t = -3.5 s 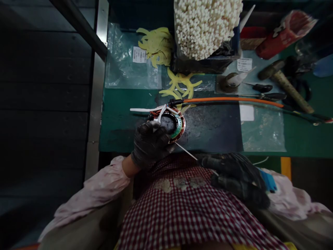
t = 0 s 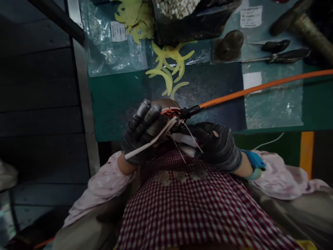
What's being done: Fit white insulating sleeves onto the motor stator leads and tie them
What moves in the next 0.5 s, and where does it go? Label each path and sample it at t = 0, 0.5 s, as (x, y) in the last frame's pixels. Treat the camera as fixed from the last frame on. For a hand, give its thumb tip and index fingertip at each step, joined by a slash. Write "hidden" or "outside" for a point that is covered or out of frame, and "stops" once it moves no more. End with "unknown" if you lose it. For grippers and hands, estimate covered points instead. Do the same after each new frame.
motor stator with orange cable: (165, 119) (176, 115)
left hand: (166, 136)/(167, 118) (174, 116)/(185, 100)

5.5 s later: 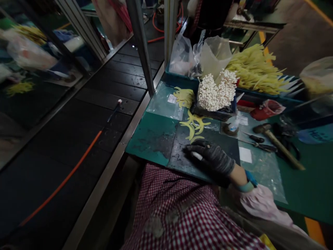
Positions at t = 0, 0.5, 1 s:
right hand: (192, 153)/(184, 150) (191, 142)/(186, 141) (199, 130)/(201, 122)

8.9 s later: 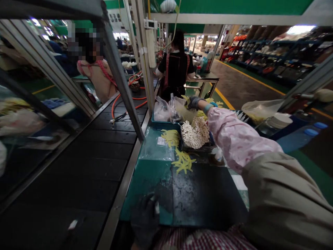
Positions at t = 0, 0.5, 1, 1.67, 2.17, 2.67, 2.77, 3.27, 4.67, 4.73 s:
left hand: (151, 200)/(156, 198) (152, 200)/(156, 198) (154, 200)/(157, 199) (153, 201)/(158, 198) (154, 202)/(159, 198) (155, 172)/(157, 164) (160, 160)/(159, 149) (173, 149)/(173, 134) (174, 147)/(173, 139) (175, 155)/(171, 143)

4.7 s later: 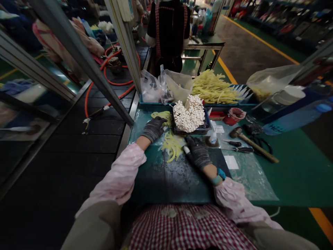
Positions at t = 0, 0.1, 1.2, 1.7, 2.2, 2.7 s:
left hand: (166, 131)/(166, 123) (168, 139)/(164, 127) (140, 136)/(140, 132) (138, 139)/(139, 135) (139, 138)/(140, 135) (137, 136)/(138, 132)
right hand: (183, 147)/(185, 137) (182, 148)/(184, 137) (190, 106)/(185, 100) unknown

